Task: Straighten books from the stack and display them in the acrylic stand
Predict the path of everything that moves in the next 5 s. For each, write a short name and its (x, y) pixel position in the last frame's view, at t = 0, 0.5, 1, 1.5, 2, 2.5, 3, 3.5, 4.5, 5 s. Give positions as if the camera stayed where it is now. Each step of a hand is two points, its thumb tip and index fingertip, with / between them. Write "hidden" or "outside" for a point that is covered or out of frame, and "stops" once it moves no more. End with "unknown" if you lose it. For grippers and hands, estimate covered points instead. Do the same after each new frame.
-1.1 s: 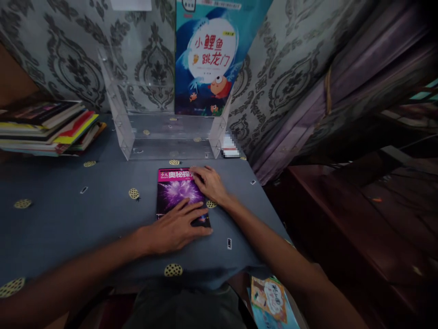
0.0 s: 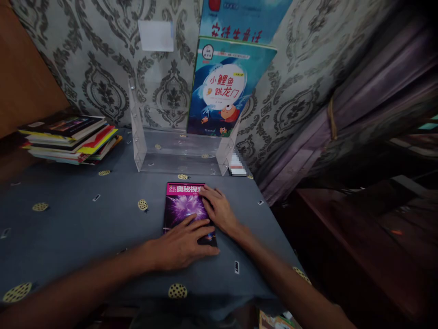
left hand: (201, 253)/(219, 251) (197, 229)/(206, 225) (173, 194)/(173, 179) (171, 195)/(176, 182) (171, 194)/(175, 185) (171, 195)/(175, 186) (171, 195)/(175, 186) (171, 195)/(176, 187) (172, 190)/(173, 182) (176, 185)/(176, 184)
right hand: (204, 200)/(196, 195) (214, 220)/(204, 215) (198, 197)/(195, 188) (203, 194)/(197, 188) (200, 203)/(195, 195) (197, 214)/(190, 201) (196, 214)/(190, 201) (196, 212)/(189, 201) (196, 211)/(189, 198) (197, 202)/(196, 185)

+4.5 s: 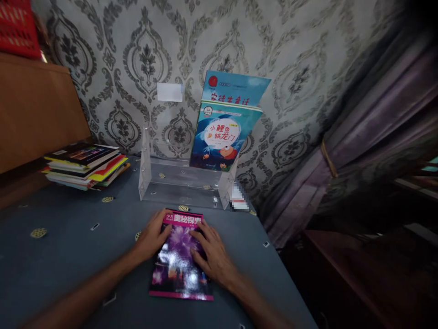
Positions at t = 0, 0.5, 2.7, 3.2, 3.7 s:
purple and pink book: (182, 250) (184, 250) (173, 279) (175, 279) (181, 246)
left hand: (170, 224)/(172, 214) (174, 219)/(174, 217) (171, 219)/(182, 226) (177, 224)/(179, 228) (169, 214)/(171, 216)
right hand: (193, 251)/(187, 234) (195, 239)/(194, 219) (204, 245)/(183, 246) (208, 251)/(186, 251) (206, 238)/(186, 239)

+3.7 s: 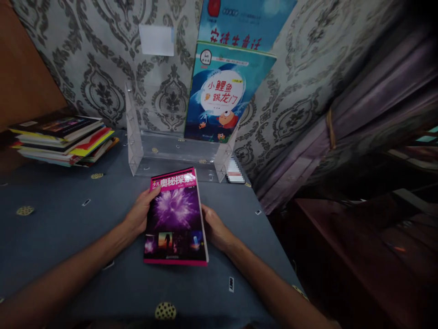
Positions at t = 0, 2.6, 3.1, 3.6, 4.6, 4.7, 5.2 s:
purple and pink book: (176, 217) (179, 227) (180, 228) (180, 229) (175, 224) stops
left hand: (163, 187)/(166, 190) (157, 198)/(159, 191) unknown
right hand: (202, 208)/(182, 210) (196, 206)/(189, 201) (197, 207)/(190, 200) (196, 207)/(188, 201) (188, 208)/(187, 194) (188, 208)/(187, 195) (185, 231)/(190, 203)

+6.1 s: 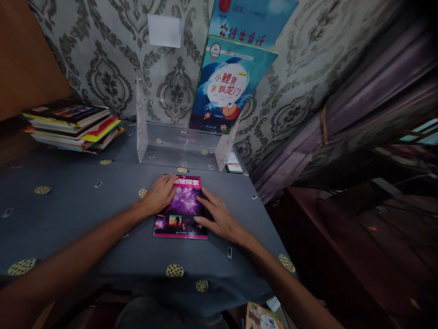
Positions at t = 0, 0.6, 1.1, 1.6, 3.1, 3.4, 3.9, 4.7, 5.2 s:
purple and pink book: (183, 205) (183, 205) (182, 203) (180, 191) (184, 184) (192, 177) (178, 199) (180, 201) (178, 204)
left hand: (176, 187)/(180, 180) (163, 176)/(163, 167) (175, 180)/(178, 176) (165, 165)/(169, 165) (162, 161)/(170, 162) (161, 170)/(172, 169) (158, 200)/(174, 192) (200, 234)/(201, 208) (199, 242)/(202, 219)
right hand: (194, 218)/(194, 196) (193, 187)/(192, 177) (195, 185)/(194, 174) (195, 194)/(191, 195) (203, 192)/(194, 192) (205, 190)/(197, 190) (201, 195)/(187, 191) (205, 185)/(198, 172) (207, 185)/(199, 173)

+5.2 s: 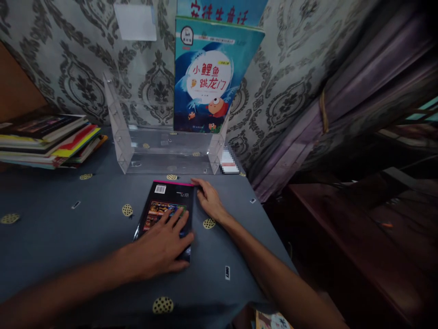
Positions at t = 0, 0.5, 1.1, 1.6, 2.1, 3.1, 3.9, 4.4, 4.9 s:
purple and pink book: (167, 218) (156, 212) (155, 217) (157, 220) (158, 221) (189, 176) (187, 196) (183, 166) (186, 169)
left hand: (190, 264)/(194, 234) (183, 230)/(181, 218) (176, 223)/(182, 206) (172, 206)/(174, 202) (163, 198)/(170, 182) (165, 176)/(171, 178) (170, 201)/(171, 205) (167, 175)/(172, 176) (168, 181)/(176, 173)
right hand: (198, 192)/(189, 180) (194, 191)/(188, 189) (193, 194)/(186, 193) (189, 202)/(184, 200) (171, 232)/(161, 213) (215, 175)/(193, 181) (207, 174)/(197, 180) (202, 179)/(196, 179) (202, 181)/(195, 181)

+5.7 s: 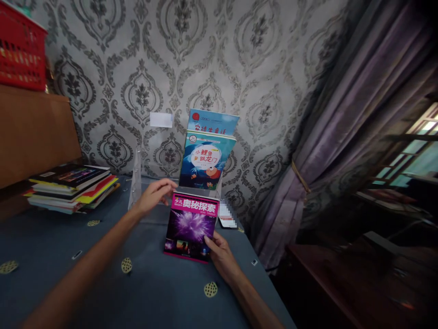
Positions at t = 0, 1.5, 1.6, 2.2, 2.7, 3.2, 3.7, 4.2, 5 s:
purple and pink book: (192, 227) (188, 223) (189, 212) (210, 172) (205, 179) stops
left hand: (173, 188)/(177, 189) (175, 227)/(175, 225) (177, 212)/(176, 213) (189, 175)/(188, 180) (187, 181)/(188, 183) (186, 185)/(185, 184) stops
right hand: (205, 236)/(199, 230) (202, 236)/(196, 235) (205, 222)/(200, 224) (220, 181)/(217, 176) (219, 186)/(217, 182) (221, 185)/(221, 177) (220, 185)/(221, 181) (220, 181)/(222, 179) (217, 184)/(220, 177)

